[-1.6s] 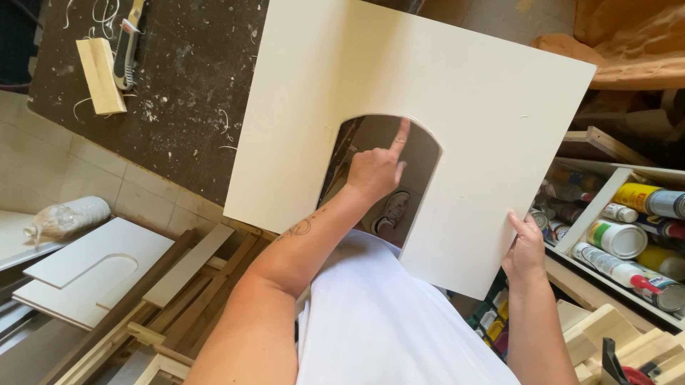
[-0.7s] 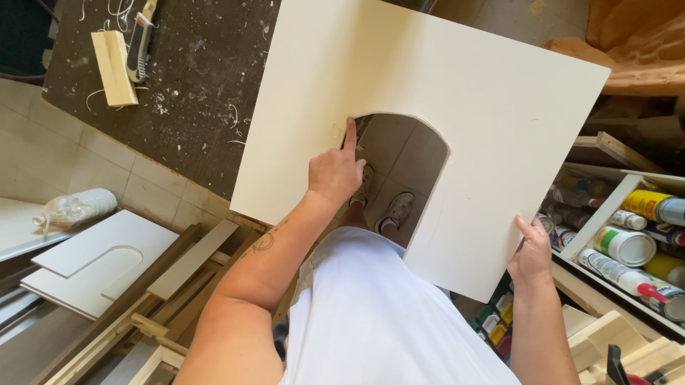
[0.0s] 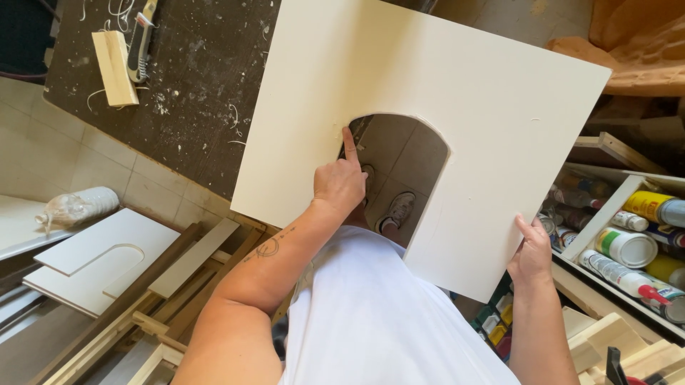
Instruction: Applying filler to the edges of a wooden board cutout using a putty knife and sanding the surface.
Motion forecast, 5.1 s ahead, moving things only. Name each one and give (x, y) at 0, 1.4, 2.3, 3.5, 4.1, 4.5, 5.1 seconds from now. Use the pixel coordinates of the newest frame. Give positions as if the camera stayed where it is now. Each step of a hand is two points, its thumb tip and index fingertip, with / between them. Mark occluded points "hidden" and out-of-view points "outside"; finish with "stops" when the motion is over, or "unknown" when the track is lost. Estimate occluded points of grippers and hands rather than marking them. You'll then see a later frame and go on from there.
left hand: (363, 177)/(344, 134) (320, 159)/(344, 144) (311, 184)/(330, 180) (354, 152)/(354, 123) (355, 157)/(354, 119) (352, 168)/(354, 126) (370, 161)/(365, 118)

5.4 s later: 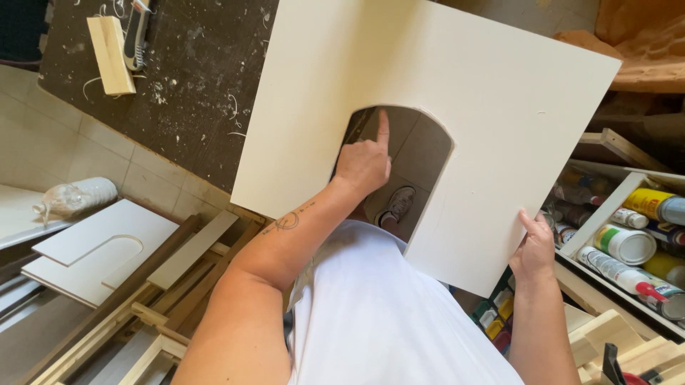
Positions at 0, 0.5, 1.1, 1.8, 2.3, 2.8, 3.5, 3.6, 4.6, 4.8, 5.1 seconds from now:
white board with arched cutout: (421, 86) (421, 87) (419, 85) (418, 86) (413, 85) (415, 87) (414, 88) (413, 88) (414, 107) (413, 90) (420, 81)
left hand: (385, 158)/(380, 112) (386, 153)/(383, 105) (406, 156)/(412, 109) (400, 162)/(421, 118) (418, 171)/(446, 134) (414, 175)/(450, 155) (406, 186)/(442, 173) (405, 188)/(441, 176) (256, 123)/(213, 109) (258, 114)/(227, 109) (245, 111)/(228, 118)
right hand: (521, 208)/(522, 201) (521, 210)/(523, 200) (520, 210)/(521, 200) (521, 210)/(523, 200) (521, 209)/(522, 199) (520, 209)/(520, 201) (520, 211)/(520, 202) (519, 211)/(521, 201) (527, 213)/(522, 200) (531, 214)/(523, 208) (548, 202)/(536, 200)

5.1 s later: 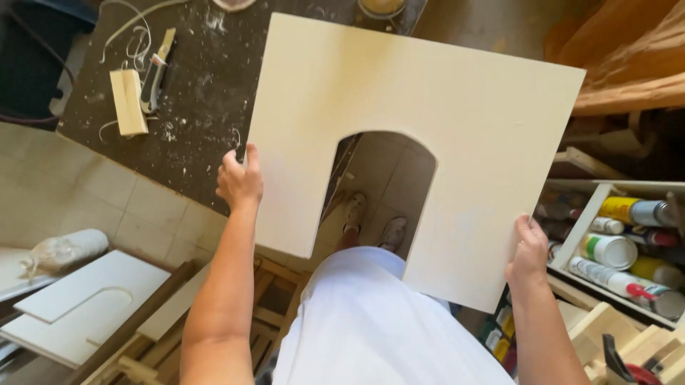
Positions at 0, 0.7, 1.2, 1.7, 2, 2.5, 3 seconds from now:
white board with arched cutout: (398, 110) (334, 120) (133, 203) (13, 252) (5, 220) outside outside
left hand: (248, 143)/(232, 153) (159, 278)/(166, 260) outside/(101, 373) outside/(61, 367) (10, 379)/(51, 357) outside outside
right hand: (522, 205)/(512, 205) (545, 165)/(524, 176) (397, 150)/(401, 163) (203, 199)/(206, 192) (178, 149)/(177, 137) (51, 117)/(63, 115) outside

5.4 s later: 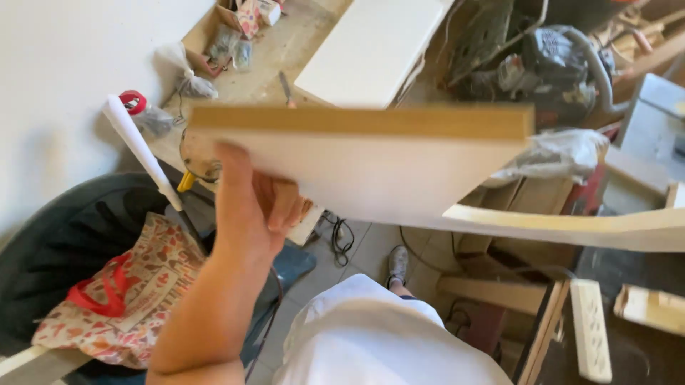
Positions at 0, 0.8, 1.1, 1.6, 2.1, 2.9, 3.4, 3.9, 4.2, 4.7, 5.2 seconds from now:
white board with arched cutout: (428, 198) outside outside outside outside outside outside outside outside outside hidden
left hand: (201, 140)/(305, 171) outside outside outside outside outside outside outside/(163, 15) (226, 38)/(242, 39) (327, 171)/(328, 176) outside

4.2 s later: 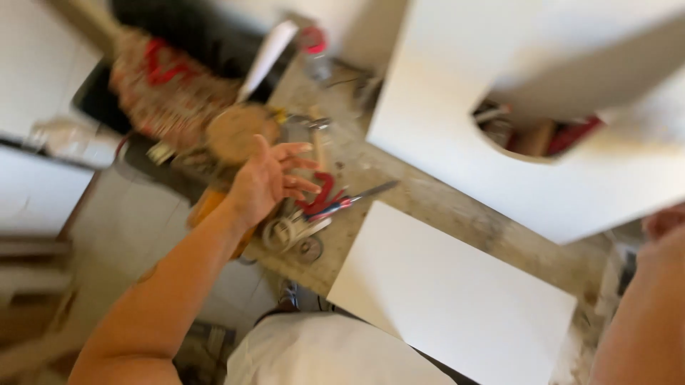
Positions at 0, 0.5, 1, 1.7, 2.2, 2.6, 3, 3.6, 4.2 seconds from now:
white board with arched cutout: (43, 195) (43, 195) (43, 195) (43, 195) (43, 195) (35, 212) (37, 213) (48, 205) (22, 159)
left hand: (255, 138)/(307, 149) (148, 267)/(149, 268) outside outside outside outside outside outside outside
right hand: (681, 187)/(670, 182) (329, 231)/(328, 230) (13, 254)/(19, 256) outside outside outside outside outside outside

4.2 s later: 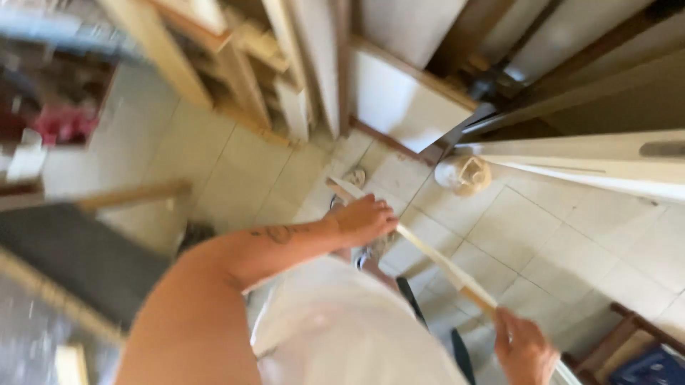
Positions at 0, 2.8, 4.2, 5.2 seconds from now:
white board with arched cutout: (428, 251) outside outside outside
wooden sanding block: (72, 367) (72, 367) outside outside
left hand: (379, 226)/(385, 229) outside outside outside
right hand: (502, 315)/(503, 315) outside outside outside

